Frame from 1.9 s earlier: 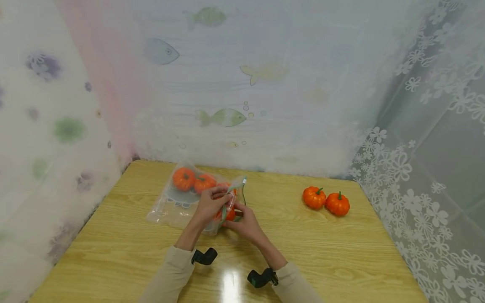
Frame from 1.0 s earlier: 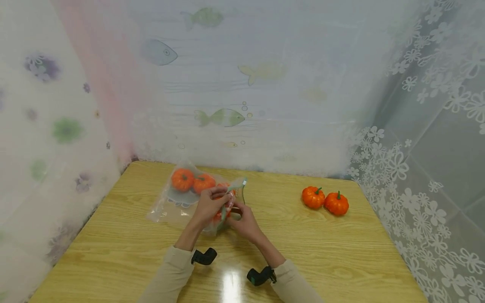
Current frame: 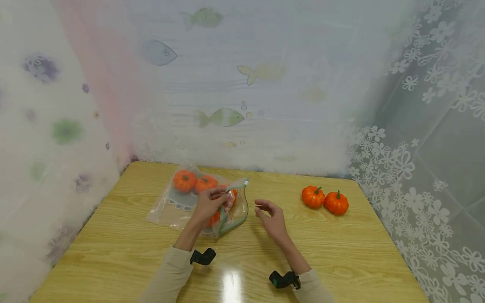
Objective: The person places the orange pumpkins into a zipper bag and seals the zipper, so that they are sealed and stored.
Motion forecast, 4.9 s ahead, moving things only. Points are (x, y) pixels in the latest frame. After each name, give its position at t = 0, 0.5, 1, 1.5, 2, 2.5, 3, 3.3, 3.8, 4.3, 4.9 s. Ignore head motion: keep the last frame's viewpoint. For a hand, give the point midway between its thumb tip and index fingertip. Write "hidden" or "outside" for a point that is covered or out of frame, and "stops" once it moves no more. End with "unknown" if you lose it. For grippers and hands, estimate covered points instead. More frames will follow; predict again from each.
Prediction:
clear zipper bag: (199, 202) (198, 197) (199, 204) (199, 204) (199, 204) (199, 204) (199, 205) (199, 205) (199, 205) (200, 207) (202, 213)
orange pumpkin: (336, 203) (336, 203) (336, 203) (337, 203) (338, 205) (339, 208) (340, 209) (336, 210) (316, 214) (289, 223) (263, 235)
left hand: (228, 192) (225, 189) (227, 195) (226, 195) (227, 196) (226, 196) (226, 196) (226, 196) (226, 196) (227, 198) (229, 203)
right hand: (253, 205) (301, 197) (339, 201) (340, 201) (339, 203) (341, 205) (341, 204) (336, 206) (316, 211) (289, 222) (263, 232)

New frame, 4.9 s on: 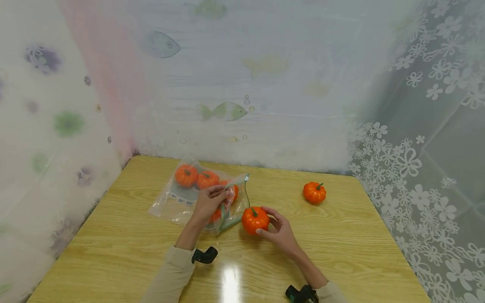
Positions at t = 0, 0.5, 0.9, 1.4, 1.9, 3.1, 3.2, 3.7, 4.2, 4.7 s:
orange pumpkin: (255, 221) (242, 219) (235, 217) (229, 214) (226, 216) (218, 215) (218, 215) (214, 217) stops
right hand: (257, 218) (241, 215) (232, 213) (225, 211) (226, 210) (218, 211) (218, 211) (226, 204) (250, 198) (287, 191)

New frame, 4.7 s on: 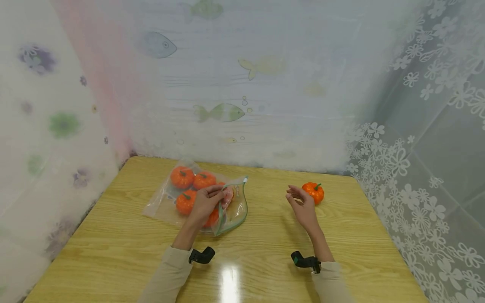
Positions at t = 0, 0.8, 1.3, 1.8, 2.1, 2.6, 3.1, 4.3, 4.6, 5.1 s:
orange pumpkin: (313, 193) (313, 193) (309, 192) (310, 193) (312, 192) (298, 195) (282, 204) (244, 222) (235, 224) (234, 226)
right hand: (285, 190) (318, 193) (313, 191) (313, 191) (313, 190) (299, 194) (284, 204) (247, 222) (237, 223) (235, 224)

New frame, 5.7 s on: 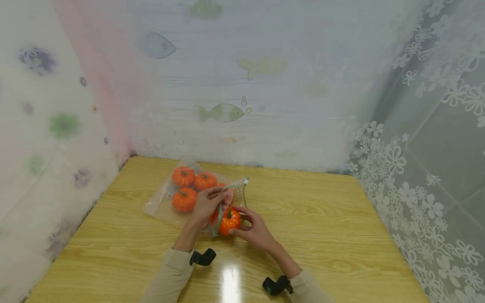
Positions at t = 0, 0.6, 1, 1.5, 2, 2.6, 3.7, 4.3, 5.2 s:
clear zipper bag: (197, 199) (196, 197) (195, 188) (195, 188) (196, 190) (197, 194) stops
orange pumpkin: (209, 215) (209, 215) (209, 215) (209, 215) (209, 215) (209, 215) (209, 215) (209, 215) (189, 197)
orange pumpkin: (229, 221) (223, 218) (217, 207) (215, 205) (215, 208) (213, 211) (213, 211) (213, 211) (215, 207)
orange pumpkin: (184, 199) (184, 199) (184, 199) (184, 199) (184, 199) (184, 199) (184, 199) (184, 199) (170, 189)
left hand: (225, 191) (224, 190) (223, 181) (224, 180) (226, 184) (226, 190) (199, 233) (214, 235) (220, 227)
right hand: (228, 218) (222, 212) (216, 203) (215, 202) (215, 205) (231, 206) (251, 190) (248, 176) (247, 173)

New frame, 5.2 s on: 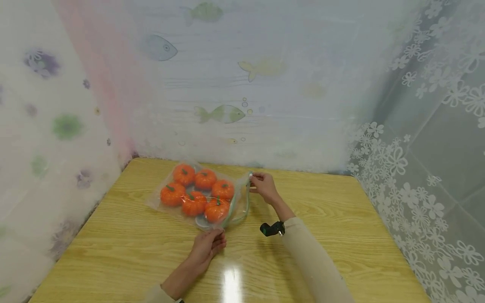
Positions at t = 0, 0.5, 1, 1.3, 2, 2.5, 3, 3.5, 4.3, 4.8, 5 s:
clear zipper bag: (202, 196) (204, 194) (206, 194) (207, 191) (209, 188) (210, 192) (210, 191) (210, 192) (211, 194) (213, 197) (213, 198)
orange pumpkin: (194, 204) (195, 203) (196, 201) (197, 199) (198, 195) (200, 199) (200, 198) (200, 199) (201, 201) (205, 206) (206, 207)
orange pumpkin: (217, 210) (218, 207) (218, 206) (219, 204) (218, 201) (222, 204) (222, 205) (222, 205) (224, 208) (231, 211) (232, 212)
orange pumpkin: (173, 194) (174, 195) (175, 192) (177, 190) (178, 185) (180, 190) (180, 190) (180, 190) (181, 192) (183, 200) (183, 203)
orange pumpkin: (183, 175) (185, 176) (186, 173) (188, 172) (191, 169) (192, 172) (192, 172) (191, 172) (191, 174) (190, 180) (190, 182)
left hand: (222, 230) (221, 230) (222, 227) (225, 224) (219, 219) (226, 224) (225, 225) (223, 225) (229, 228) (241, 233) (243, 233)
right hand: (248, 175) (253, 175) (255, 176) (256, 174) (259, 175) stops

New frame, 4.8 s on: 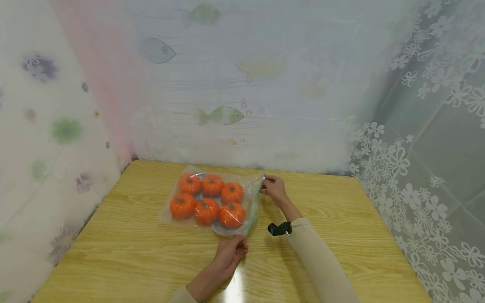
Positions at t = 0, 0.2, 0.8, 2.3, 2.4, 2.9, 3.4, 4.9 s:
left hand: (243, 237) (244, 237) (245, 237) (277, 259) (274, 248) (246, 176) (250, 169) (246, 172)
right hand: (261, 178) (261, 178) (260, 178) (262, 177) (262, 178) (260, 176) (255, 176) (251, 185)

